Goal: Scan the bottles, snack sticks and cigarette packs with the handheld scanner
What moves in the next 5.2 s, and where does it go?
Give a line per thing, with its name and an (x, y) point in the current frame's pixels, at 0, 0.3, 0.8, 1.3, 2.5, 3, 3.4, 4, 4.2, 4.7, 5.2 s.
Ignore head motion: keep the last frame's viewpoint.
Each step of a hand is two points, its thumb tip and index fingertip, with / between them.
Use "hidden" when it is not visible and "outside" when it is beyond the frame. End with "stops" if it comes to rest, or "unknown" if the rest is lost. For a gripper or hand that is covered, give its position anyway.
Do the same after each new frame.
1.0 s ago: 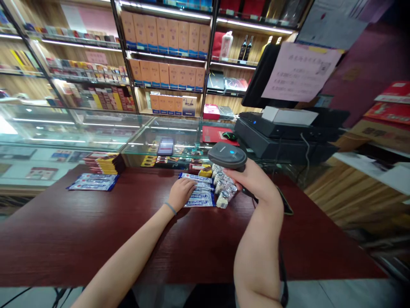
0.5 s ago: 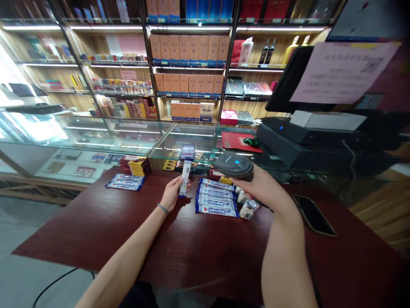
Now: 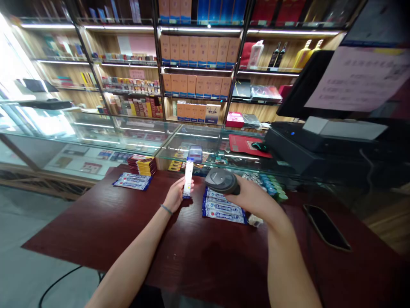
handheld barcode scanner: (222, 181) (224, 180) (221, 177) (220, 178) (230, 174) (248, 175) (277, 175) (285, 169) (268, 171) (217, 184) (218, 184)
blue and white snack stick: (188, 178) (184, 178) (180, 176) (144, 173) (135, 180) stops
blue and white snack stick: hidden hidden hidden hidden hidden (226, 189) (232, 192) (218, 174) (193, 183) (184, 184) (183, 183)
left hand: (188, 180)/(191, 177) (183, 180)/(185, 176) (180, 176)/(178, 173) (143, 181)/(141, 174) (131, 192)/(136, 185) (204, 196)/(210, 190) (228, 197)/(234, 191) (209, 177)/(213, 175) (191, 177)/(194, 178) (182, 183)/(186, 180) (183, 184)/(186, 180)
right hand: (226, 196)/(219, 180) (225, 194)/(222, 177) (220, 190)/(217, 174) (218, 191)/(217, 181) (227, 185)/(226, 176) (247, 190)/(244, 174) (271, 190)/(271, 182) (273, 183)/(277, 179) (260, 182)/(260, 173) (219, 197)/(217, 183) (221, 198)/(217, 182)

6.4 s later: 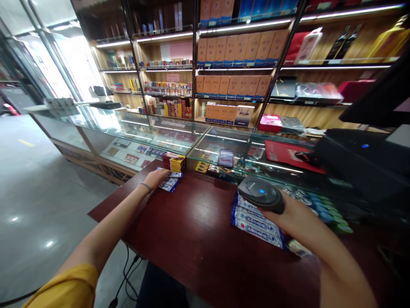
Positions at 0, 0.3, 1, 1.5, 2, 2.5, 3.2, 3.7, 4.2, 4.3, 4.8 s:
handheld barcode scanner: (261, 193) (262, 193) (282, 190) (323, 197) (337, 198) (338, 193) (255, 198) (259, 196) (265, 194) (267, 194) (268, 191)
blue and white snack stick: hidden hidden (257, 202) (257, 202) (256, 204) (233, 179) (217, 186) (216, 186) (199, 166) (194, 165) (171, 173)
left hand: (167, 177)/(172, 175) (165, 175)/(171, 173) (191, 177)/(192, 172) (260, 216)/(262, 207) (256, 218)/(263, 214) (235, 186)/(233, 179) (216, 186)/(217, 184) (215, 185)/(216, 184) (203, 171)/(196, 165) (197, 169)/(191, 162) (165, 175)/(167, 173)
right hand: (260, 208)/(257, 186) (261, 206)/(258, 187) (276, 204)/(274, 185) (313, 213)/(309, 192) (325, 213)/(322, 202) (323, 207)/(320, 193) (259, 212)/(255, 195) (263, 213)/(257, 192) (266, 211)/(262, 189) (267, 210)/(262, 188) (266, 206)/(263, 187)

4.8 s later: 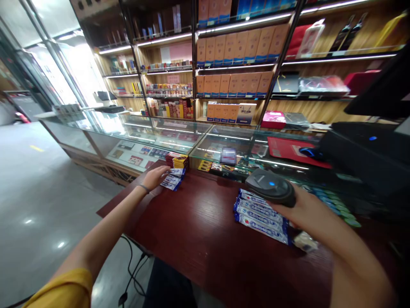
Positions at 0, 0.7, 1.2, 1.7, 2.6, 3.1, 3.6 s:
handheld barcode scanner: (270, 187) (272, 185) (311, 183) (372, 191) (364, 186) (277, 184) (249, 191)
yellow and maroon flat pack: hidden hidden (275, 186) (289, 189) (288, 189) (213, 174) (208, 174)
left hand: (168, 175)/(171, 173) (165, 178)/(170, 177) (203, 180)/(205, 176) (265, 197)/(275, 191) (259, 191)/(261, 183) (210, 177)/(206, 177) (206, 176)/(203, 173)
right hand: (269, 201)/(266, 183) (269, 199)/(270, 182) (301, 196)/(300, 179) (354, 207)/(360, 203) (345, 203)/(348, 196) (276, 198)/(277, 181) (253, 207)/(249, 191)

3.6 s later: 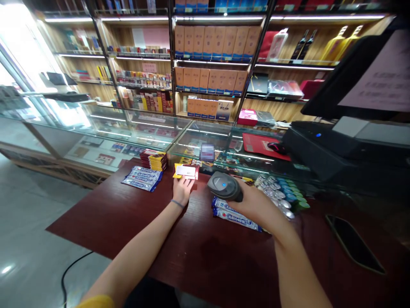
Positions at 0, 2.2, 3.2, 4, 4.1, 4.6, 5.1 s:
handheld barcode scanner: (225, 187) (260, 174) (315, 175) (305, 172) (295, 172) (233, 179) (216, 190)
yellow and maroon flat pack: (186, 172) (151, 153) stops
yellow and maroon flat pack: hidden hidden (247, 180) (235, 176) (215, 173) (176, 170) (174, 170)
left hand: (185, 173)/(182, 170) (157, 163)/(159, 154) (247, 189)/(251, 182) (225, 179)/(228, 175) (211, 176)/(211, 172) (174, 172)/(171, 172) (172, 173)/(169, 172)
right hand: (229, 201)/(225, 187) (254, 184)/(255, 175) (305, 190)/(303, 178) (294, 186)/(294, 176) (285, 185)/(285, 173) (234, 192)/(234, 176) (220, 204)/(217, 193)

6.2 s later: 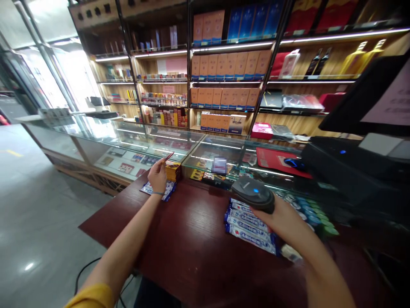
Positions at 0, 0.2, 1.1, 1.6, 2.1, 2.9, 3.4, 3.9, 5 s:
handheld barcode scanner: (253, 193) (258, 191) (265, 190) (289, 191) (326, 197) (355, 198) (316, 189) (241, 198) (239, 201)
yellow and maroon flat pack: hidden hidden hidden (256, 197) (256, 197) (258, 196) (211, 184) (191, 182) (192, 181)
left hand: (164, 163)/(164, 159) (167, 167)/(169, 163) (174, 171)/(171, 166) (188, 173)/(189, 168) (253, 199)/(260, 194) (249, 198)/(258, 196) (209, 186)/(206, 185) (192, 185)/(188, 183) (190, 183)/(187, 182)
right hand: (251, 207)/(249, 192) (255, 205)/(253, 190) (258, 203)/(257, 194) (282, 204)/(280, 192) (317, 212)/(322, 209) (338, 210)/(348, 215) (301, 203)/(307, 198) (243, 212)/(241, 195) (240, 216)/(237, 199)

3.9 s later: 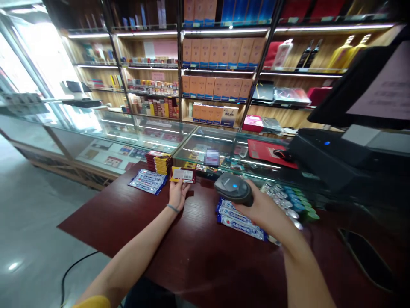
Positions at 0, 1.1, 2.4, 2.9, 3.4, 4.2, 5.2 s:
handheld barcode scanner: (233, 189) (230, 192) (247, 184) (249, 184) (280, 180) (334, 184) (332, 182)
yellow and maroon flat pack: (183, 175) (183, 174) (160, 156) (161, 155) (158, 153) stops
left hand: (183, 177)/(180, 175) (181, 175)/(179, 174) (157, 159)/(162, 158) (161, 162)/(164, 156) (179, 162)/(179, 159) (249, 196)/(251, 189) (243, 190)/(246, 186)
right hand: (234, 203)/(233, 186) (232, 207)/(229, 190) (245, 194)/(243, 183) (246, 194)/(247, 188) (270, 193)/(272, 187) (318, 197)/(324, 197) (313, 193)/(319, 195)

